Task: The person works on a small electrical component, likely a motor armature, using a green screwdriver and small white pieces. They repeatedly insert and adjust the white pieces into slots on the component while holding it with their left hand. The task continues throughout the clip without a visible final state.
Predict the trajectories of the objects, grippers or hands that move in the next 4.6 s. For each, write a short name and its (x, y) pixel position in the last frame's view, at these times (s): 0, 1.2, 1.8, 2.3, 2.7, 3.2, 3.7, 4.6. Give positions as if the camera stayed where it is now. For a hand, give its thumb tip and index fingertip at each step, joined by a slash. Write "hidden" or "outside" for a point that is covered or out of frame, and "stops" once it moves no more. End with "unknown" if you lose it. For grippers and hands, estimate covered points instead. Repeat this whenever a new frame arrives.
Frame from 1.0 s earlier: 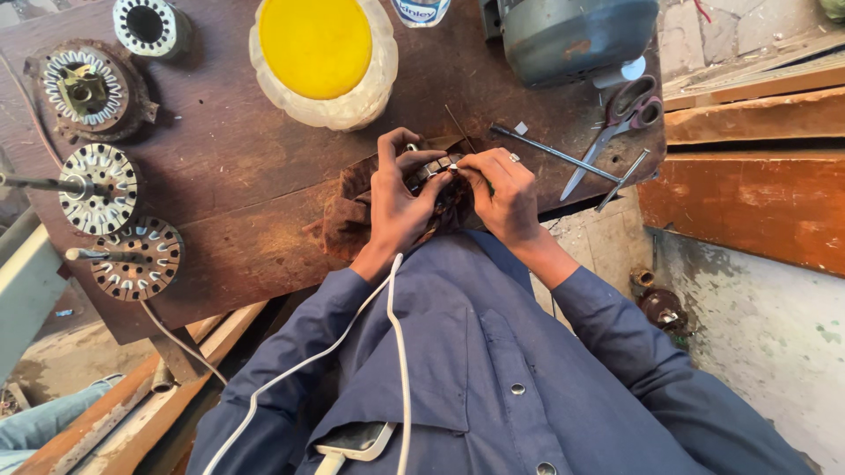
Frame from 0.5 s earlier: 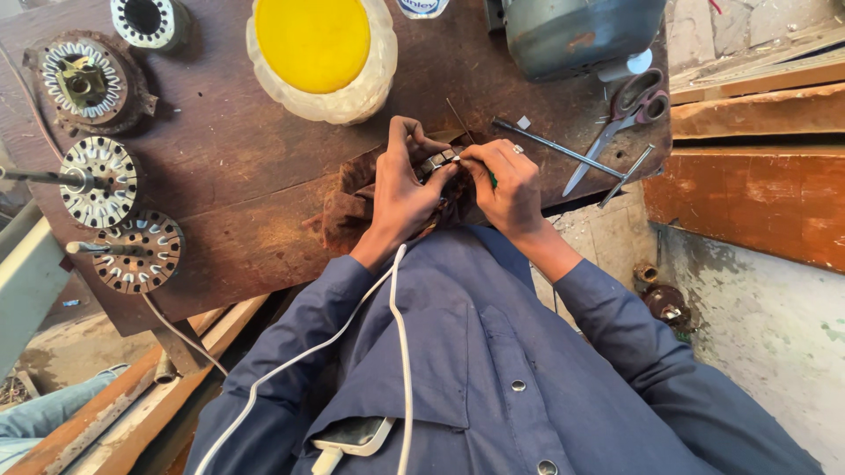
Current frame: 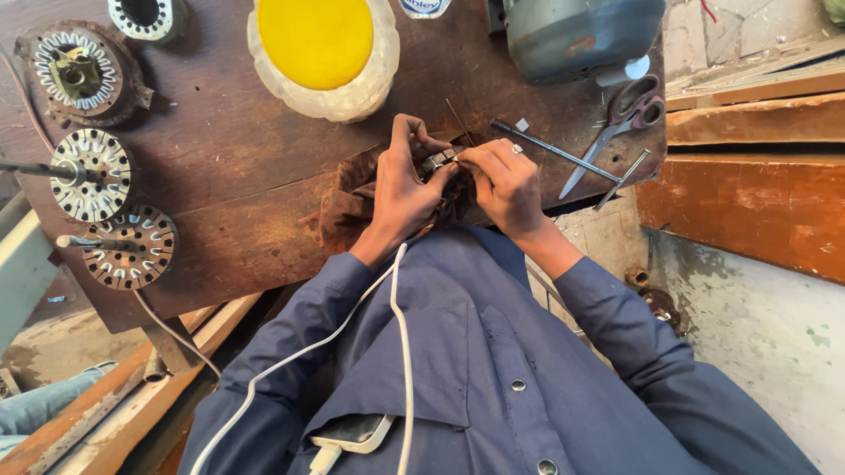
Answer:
green-handled screwdriver: (471, 141) (466, 133) (479, 167) (481, 175) (478, 165) (460, 127) (458, 128) (481, 166)
left hand: (454, 164)/(422, 138) (454, 165)/(422, 139) (443, 173)/(418, 146) (442, 174)/(417, 147) (441, 175)/(416, 145) (442, 175)/(420, 143) (439, 179)/(432, 152) (446, 174)/(428, 137)
right hand: (470, 160)/(465, 156) (469, 160)/(466, 145) (453, 170)/(450, 159) (453, 168)/(452, 156) (450, 171)/(444, 144) (450, 167)/(444, 150) (456, 170)/(445, 164) (446, 171)/(440, 144)

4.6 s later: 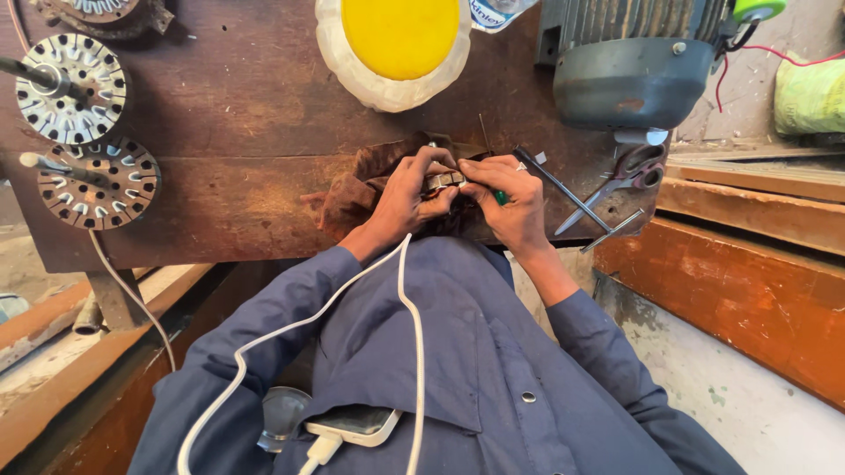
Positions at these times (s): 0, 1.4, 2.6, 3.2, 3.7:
green-handled screwdriver: (498, 193) (492, 161) (485, 223) (475, 219) (468, 215)
small copper-wound motor stator: (445, 195) (471, 195) (454, 200) stops
left hand: (462, 192)/(454, 152) (495, 167)/(488, 150) (465, 196)/(472, 164) stops
right hand: (462, 188)/(464, 162) (486, 163)/(506, 153) (489, 230)/(485, 237) (477, 222)/(469, 234) (466, 178)/(455, 219)

